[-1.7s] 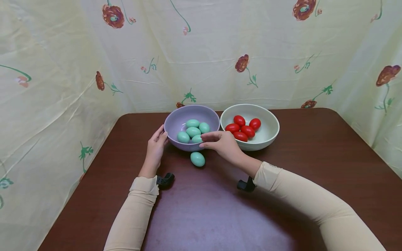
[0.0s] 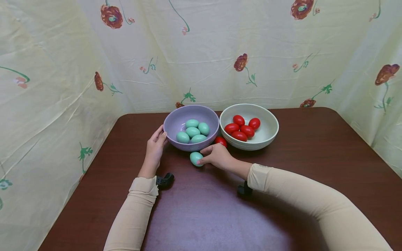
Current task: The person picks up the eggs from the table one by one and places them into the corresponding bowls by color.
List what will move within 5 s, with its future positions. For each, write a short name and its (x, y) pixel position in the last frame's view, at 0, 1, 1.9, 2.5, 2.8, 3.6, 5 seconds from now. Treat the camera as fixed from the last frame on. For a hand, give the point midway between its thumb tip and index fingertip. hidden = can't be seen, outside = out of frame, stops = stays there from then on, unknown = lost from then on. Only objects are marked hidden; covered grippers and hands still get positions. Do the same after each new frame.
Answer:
mint green egg: (197, 159) (192, 158) (189, 130) (187, 126) (188, 129) (188, 132) (190, 139)
right hand: (196, 159) (191, 156) (189, 127) (186, 125) (186, 127) (186, 131) (206, 132)

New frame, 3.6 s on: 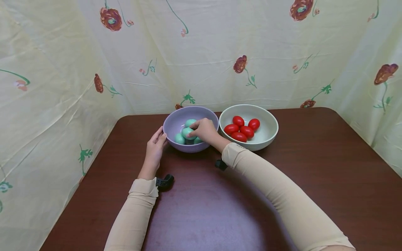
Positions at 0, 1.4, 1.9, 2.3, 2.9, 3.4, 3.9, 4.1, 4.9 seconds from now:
right hand: (186, 133) (206, 133) (219, 141) (221, 148) (220, 148) stops

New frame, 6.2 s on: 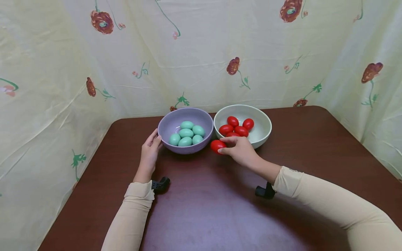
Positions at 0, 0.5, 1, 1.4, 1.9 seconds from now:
red egg: (218, 146) (230, 135) (245, 125) (253, 124) (253, 126)
right hand: (219, 144) (231, 132) (245, 123) (254, 121) (252, 125)

